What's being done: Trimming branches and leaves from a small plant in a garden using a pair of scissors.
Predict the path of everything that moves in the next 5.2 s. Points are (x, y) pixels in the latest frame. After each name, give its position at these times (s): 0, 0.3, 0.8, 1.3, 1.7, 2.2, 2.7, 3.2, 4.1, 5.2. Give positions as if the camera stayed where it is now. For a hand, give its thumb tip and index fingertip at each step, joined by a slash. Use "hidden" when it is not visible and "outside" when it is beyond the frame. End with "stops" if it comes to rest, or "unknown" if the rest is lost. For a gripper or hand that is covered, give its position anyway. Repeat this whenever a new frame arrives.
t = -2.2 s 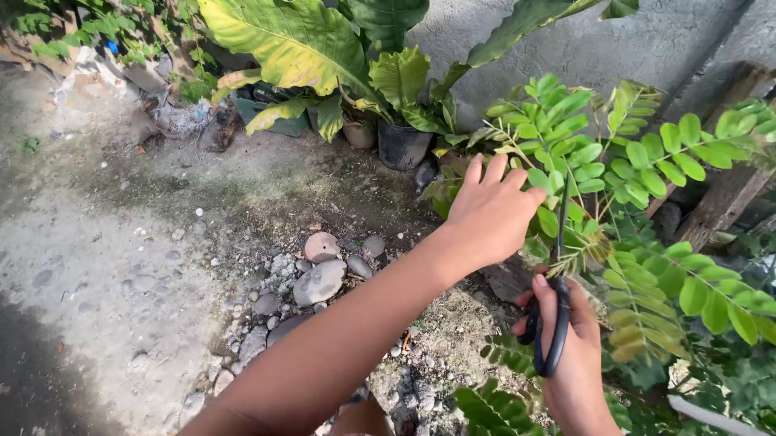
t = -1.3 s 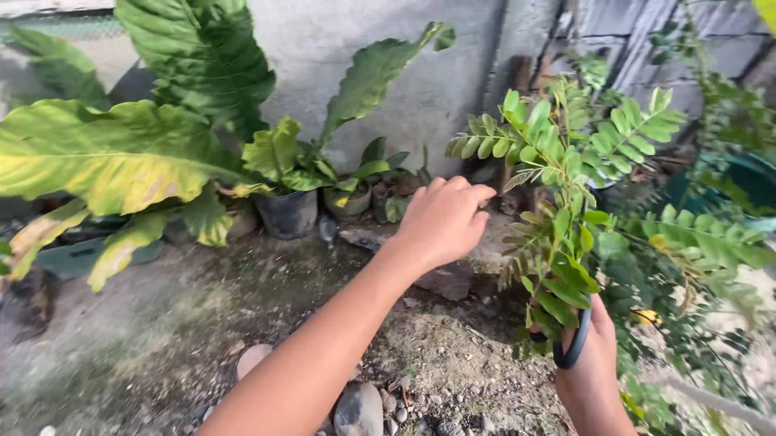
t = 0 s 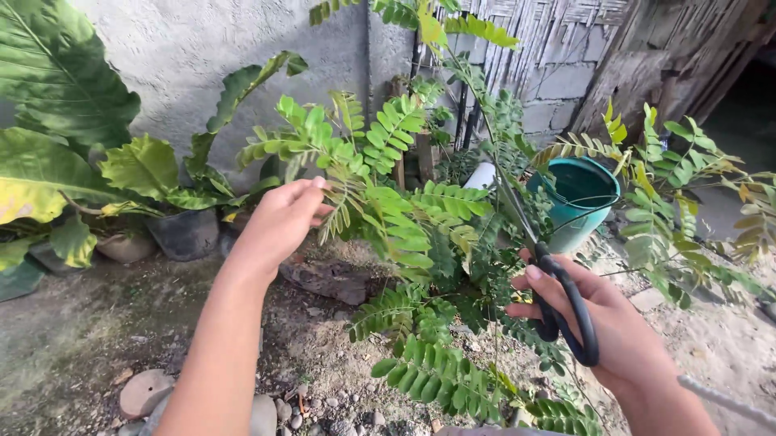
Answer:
black-handled scissors: (544, 264) (539, 274) (545, 321) (625, 310) (619, 309) (519, 285) (494, 270) (501, 284) (534, 267) (561, 300)
left hand: (317, 182)/(329, 190) (343, 181)/(361, 186) (401, 188)/(395, 176) (407, 268)/(403, 253) (377, 276)/(363, 259) (428, 282)/(400, 254) (428, 287)/(393, 259) (363, 287)/(366, 271) (341, 299)/(342, 286) (445, 224)/(403, 213)
right hand: (539, 274)/(523, 262) (533, 287)/(519, 272) (546, 331)/(524, 323) (632, 324)/(603, 314) (627, 325)/(600, 320) (526, 295)/(507, 305) (506, 283)/(490, 293) (505, 290)/(480, 295) (542, 265)/(515, 276) (553, 298)/(541, 304)

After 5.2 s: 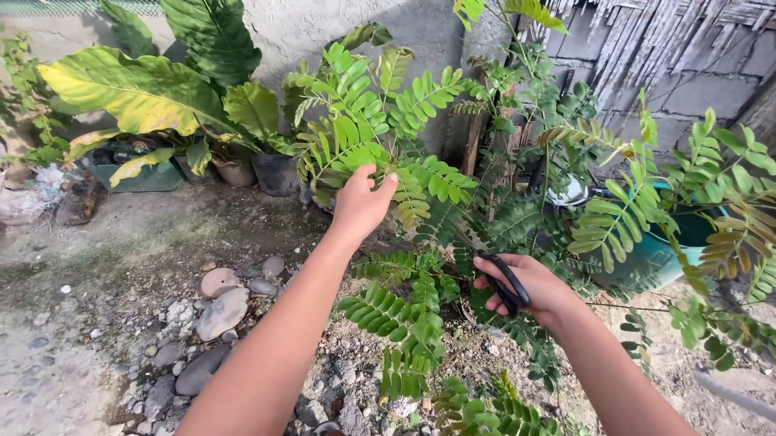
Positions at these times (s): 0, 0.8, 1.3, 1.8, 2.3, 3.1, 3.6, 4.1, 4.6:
black-handled scissors: (491, 266) (446, 212) (451, 199) (448, 196) (459, 199) (475, 233) (487, 257) (485, 263) (466, 247)
left hand: (394, 178)/(370, 168) (396, 104)/(378, 98) (385, 97)/(386, 110) (385, 101)/(396, 111) (383, 122)/(391, 145) (379, 151)/(391, 159) (308, 173)/(319, 177) (280, 235)/(300, 237) (278, 262)/(298, 260)
right hand: (477, 259)/(478, 270) (430, 209)/(444, 218) (434, 198)/(444, 210) (434, 199)/(457, 211) (444, 203)/(454, 208) (481, 216)/(467, 222) (470, 252)/(489, 267) (470, 264)/(483, 267) (455, 250)/(471, 255)

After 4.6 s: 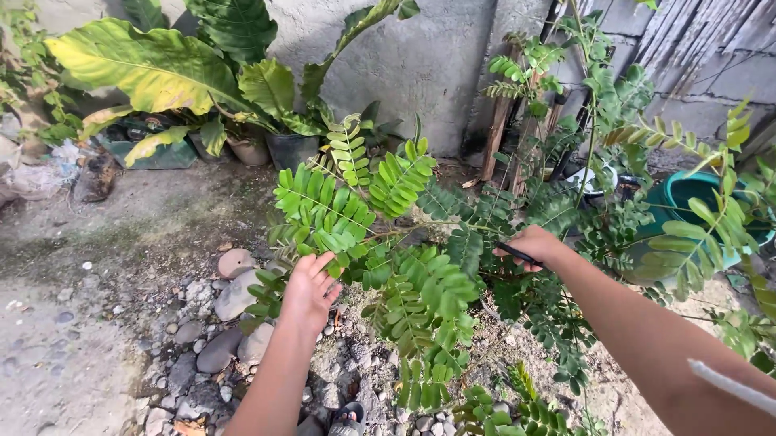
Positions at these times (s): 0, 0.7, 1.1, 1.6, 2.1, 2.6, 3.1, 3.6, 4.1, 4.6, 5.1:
black-handled scissors: (507, 249) (496, 242) (494, 243) (498, 262) (522, 277) (518, 250) (505, 246) (508, 254) (511, 255) (524, 254) (523, 236)
left hand: (309, 255)/(330, 253) (321, 278)/(340, 270) (322, 287)/(349, 276) (311, 262)/(339, 253) (308, 246)/(334, 239) (313, 254)/(339, 245) (318, 260)/(344, 249) (320, 254)/(350, 243) (305, 256)/(333, 245) (300, 265)/(332, 254) (296, 283)/(341, 273)
right hand: (494, 252)/(511, 257) (487, 249)/(510, 251) (484, 249)/(508, 254) (485, 261)/(502, 267) (509, 274)/(526, 293) (505, 244)/(517, 259) (492, 246)/(517, 259) (493, 252)/(519, 263) (505, 257)/(519, 263) (510, 255)/(534, 266) (518, 245)/(534, 240)

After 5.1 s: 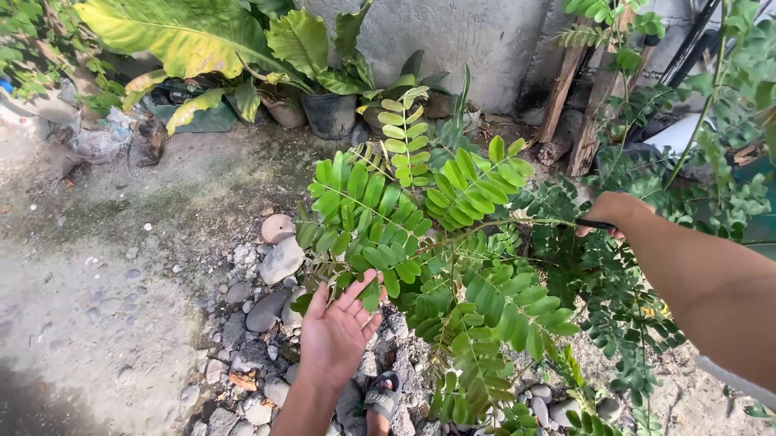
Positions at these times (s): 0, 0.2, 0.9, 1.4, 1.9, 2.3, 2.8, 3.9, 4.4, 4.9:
black-handled scissors: (586, 223) (586, 222) hidden hidden (570, 268) (581, 266) (552, 262) (566, 307) (584, 308) (584, 292)
left hand: (321, 284)/(371, 273) (321, 281)/(372, 273) (305, 260)/(361, 262) (311, 252)/(366, 254) (324, 224)/(362, 211) (349, 241)/(395, 236) (344, 250)/(395, 249) (340, 234)/(392, 234) (335, 219)/(384, 218) (350, 224)/(390, 229)
right hand: (579, 235)/(600, 229) (582, 236)/(600, 224) (574, 266)/(585, 258) (579, 281)/(588, 282) (554, 273)/(572, 261) (554, 249)/(535, 227) (538, 254)/(559, 244) (528, 297)/(531, 295) (545, 296)/(550, 292) (554, 286)/(562, 286)

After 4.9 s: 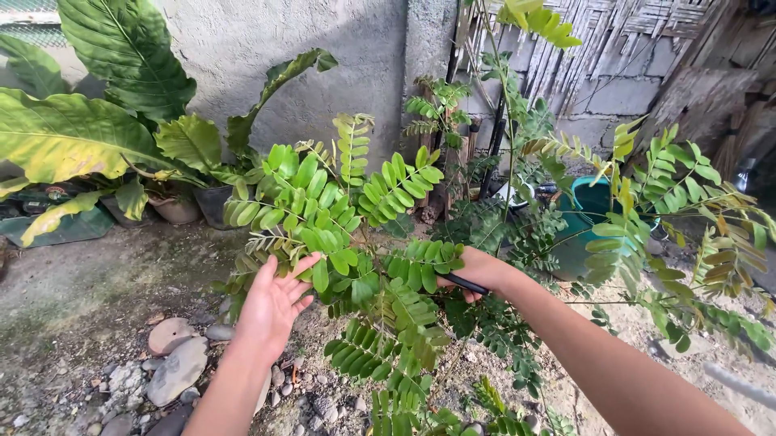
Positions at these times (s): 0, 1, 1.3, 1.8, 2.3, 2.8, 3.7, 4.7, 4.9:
black-handled scissors: (456, 280) (426, 272) (466, 294) (443, 272) (430, 275) (442, 267) (562, 352) outside outside
left hand: (271, 256)/(305, 258) (285, 269)/(324, 266) (255, 294)/(300, 278) (263, 335)/(308, 319) (271, 345)/(311, 328) (266, 321)/(310, 306) (299, 242)/(332, 229) (446, 275)/(461, 266) (507, 265)/(520, 250)
right hand: (435, 279)/(442, 280) (428, 277)/(444, 273) (442, 297)/(459, 287) (439, 274)/(449, 275) (423, 291)/(444, 274) (449, 283)/(455, 272) (548, 357)/(561, 362) outside outside

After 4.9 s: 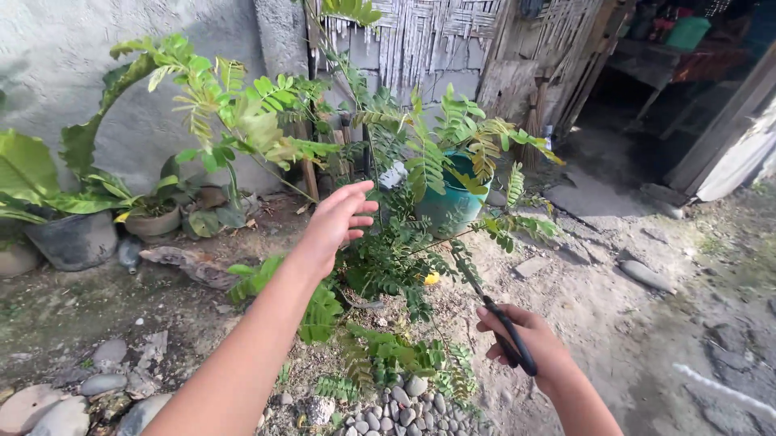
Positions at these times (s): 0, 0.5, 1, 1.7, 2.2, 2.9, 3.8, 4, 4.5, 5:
black-handled scissors: (492, 309) (526, 278) (520, 227) (498, 190) (490, 200) (486, 203) (534, 202) (533, 205) (525, 211) (551, 229)
left hand: (359, 194)/(371, 185) (439, 122)/(437, 132) (484, 59)/(488, 79) (542, 92)/(531, 113) (545, 111)/(539, 129) (548, 126)/(547, 136) (471, 78)/(474, 83) (440, 80)/(448, 84) (443, 103)/(435, 96) (501, 132)/(504, 115)
right hand: (483, 311)/(482, 319) (522, 277)/(514, 289) (518, 227)/(508, 239) (494, 182)/(487, 193) (487, 193)/(480, 205) (481, 191)/(477, 211) (530, 205)/(521, 203) (533, 208)/(521, 206) (523, 211)/(514, 212) (549, 230)/(540, 231)

